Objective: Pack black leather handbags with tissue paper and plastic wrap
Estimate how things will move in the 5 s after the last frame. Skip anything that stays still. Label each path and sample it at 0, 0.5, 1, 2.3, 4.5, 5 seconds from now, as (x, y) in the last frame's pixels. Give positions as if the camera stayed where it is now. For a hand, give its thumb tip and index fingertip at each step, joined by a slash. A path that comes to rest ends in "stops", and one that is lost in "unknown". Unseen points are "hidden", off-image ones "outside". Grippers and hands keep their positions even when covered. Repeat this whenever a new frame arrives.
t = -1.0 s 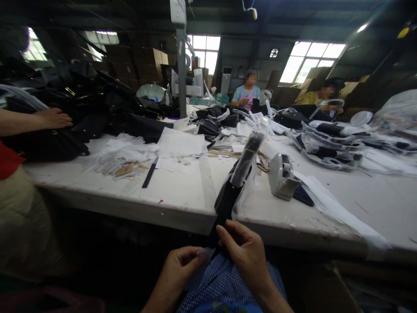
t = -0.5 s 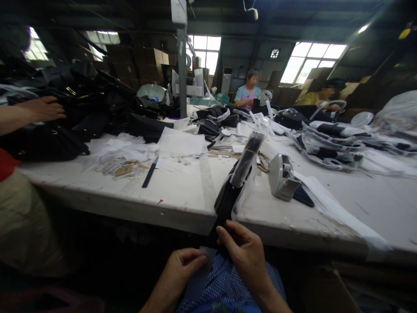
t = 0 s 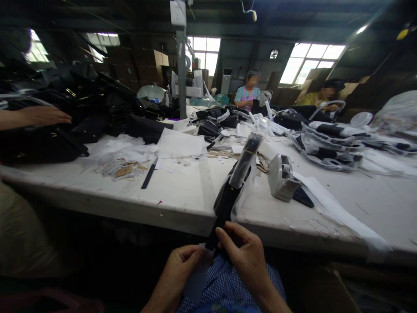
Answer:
black leather handbag with wrapped handle: (235, 186) (237, 183) (240, 183) (245, 173) (279, 165) (258, 175)
translucent plastic strap sleeve: (198, 273) (203, 261) (208, 262) (222, 221) hidden hidden
left hand: (207, 249)/(212, 255) (217, 232)/(223, 232) (217, 239)/(218, 225) (222, 205)/(222, 203) unknown
right hand: (218, 229)/(216, 228) (227, 226)/(222, 220) (224, 226)/(222, 226) (233, 200)/(226, 203) outside/(388, 302) unknown

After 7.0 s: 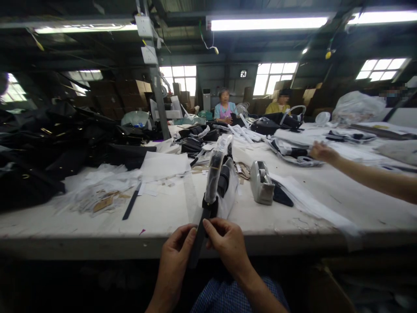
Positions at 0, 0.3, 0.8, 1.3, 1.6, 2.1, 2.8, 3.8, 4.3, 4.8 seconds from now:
translucent plastic strap sleeve: (197, 239) (197, 239) (202, 233) (201, 234) (198, 244) (199, 241) (203, 229) hidden hidden hidden
small piece of clear tape: hidden hidden hidden hidden hidden hidden hidden (266, 175) (268, 182) (263, 198)
left hand: (196, 229)/(197, 227) (198, 230)/(197, 226) (199, 236)/(203, 228) (198, 241)/(204, 225) (204, 273)/(213, 259) (203, 241)/(203, 238) (204, 230)/(202, 225) unknown
right hand: (203, 221)/(201, 229) (202, 221)/(201, 230) (204, 215)/(204, 233) (201, 216)/(202, 234) (204, 215)/(207, 236) (206, 216)/(208, 234) (206, 213)/(209, 233) (268, 175)/(266, 179) (270, 182)/(269, 184) (260, 197)/(262, 200)

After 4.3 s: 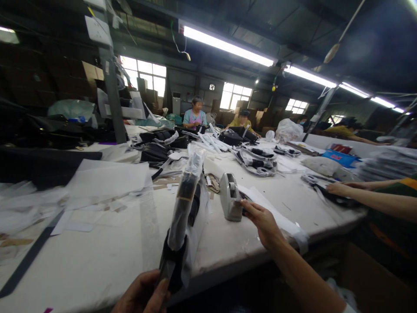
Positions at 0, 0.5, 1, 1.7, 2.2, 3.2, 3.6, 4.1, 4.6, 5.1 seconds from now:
black leather handbag with wrapped handle: hidden hidden (184, 222) (183, 221) (186, 223) (181, 214) (176, 233) (178, 219) (176, 224) (180, 231)
translucent plastic strap sleeve: hidden hidden (158, 299) (153, 302) outside outside outside outside outside (159, 300)
small piece of clear tape: (240, 201) (236, 220) (163, 273) (161, 273) (166, 286) (159, 278) hidden hidden hidden hidden
right hand: (243, 202)/(241, 202) (234, 220)/(234, 221) (161, 272)/(167, 286) (164, 272)/(169, 285) (170, 279)/(166, 274) (167, 276)/(165, 278) (171, 289)/(162, 291) (152, 278)/(153, 284) (163, 283)/(157, 293) (207, 211)/(197, 201)

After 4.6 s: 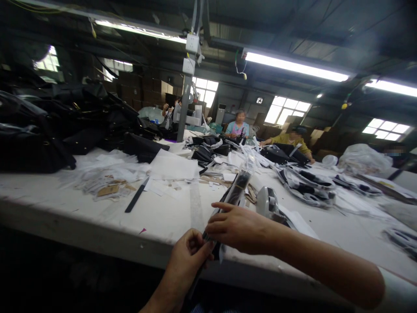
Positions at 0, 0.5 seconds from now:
black leather handbag with wrapped handle: (229, 205) (228, 214)
translucent plastic strap sleeve: (200, 268) (210, 251)
left hand: (215, 239)/(202, 247) (218, 246)/(214, 243)
right hand: (218, 237)/(213, 243) (258, 201)/(248, 193)

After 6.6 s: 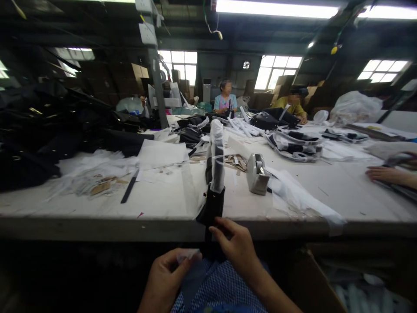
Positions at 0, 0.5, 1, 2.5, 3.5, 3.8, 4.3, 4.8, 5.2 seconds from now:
black leather handbag with wrapped handle: (214, 181) (213, 179) (212, 178) (214, 170) (207, 171) stops
translucent plastic strap sleeve: (190, 274) (182, 277) (188, 273) (202, 232) (198, 218) (195, 220) (197, 213) (195, 212) (195, 211)
left hand: (198, 253)/(198, 257) (193, 259)/(196, 259) (194, 261)/(198, 258) (204, 213)/(203, 215) (200, 216)/(203, 205) (196, 205)/(193, 201) (196, 206)/(199, 203) (198, 208)/(194, 203) (197, 203)/(194, 205)
right hand: (211, 227)/(211, 220) (202, 231)/(202, 238) (201, 231)/(202, 239) (209, 204)/(207, 213) (203, 205)/(201, 217) (201, 203)/(199, 215) (201, 202)/(200, 219) (201, 203)/(195, 214) (198, 205)/(191, 210)

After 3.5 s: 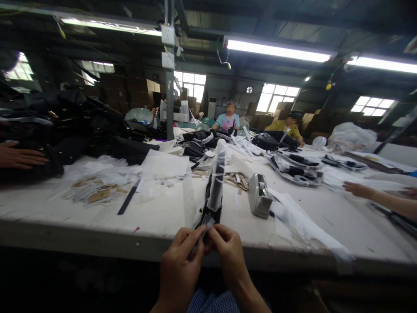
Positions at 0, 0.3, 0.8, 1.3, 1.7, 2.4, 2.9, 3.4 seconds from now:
translucent plastic strap sleeve: (201, 241) (198, 243) (200, 235) (197, 233) (198, 232) (202, 236) (196, 242) (194, 251)
left hand: (203, 239)/(207, 226) (200, 225)/(196, 221) (199, 226)/(202, 224) (201, 229)/(197, 222) (201, 224)/(197, 225) (200, 245)/(205, 235) (201, 233)/(195, 228) (201, 234)/(192, 226)
right hand: (207, 227)/(204, 239) (205, 224)/(201, 237) (205, 223)/(202, 241) (205, 223)/(197, 235) (202, 225)/(193, 231) (208, 224)/(196, 239) (205, 224)/(204, 246) (206, 225)/(203, 228)

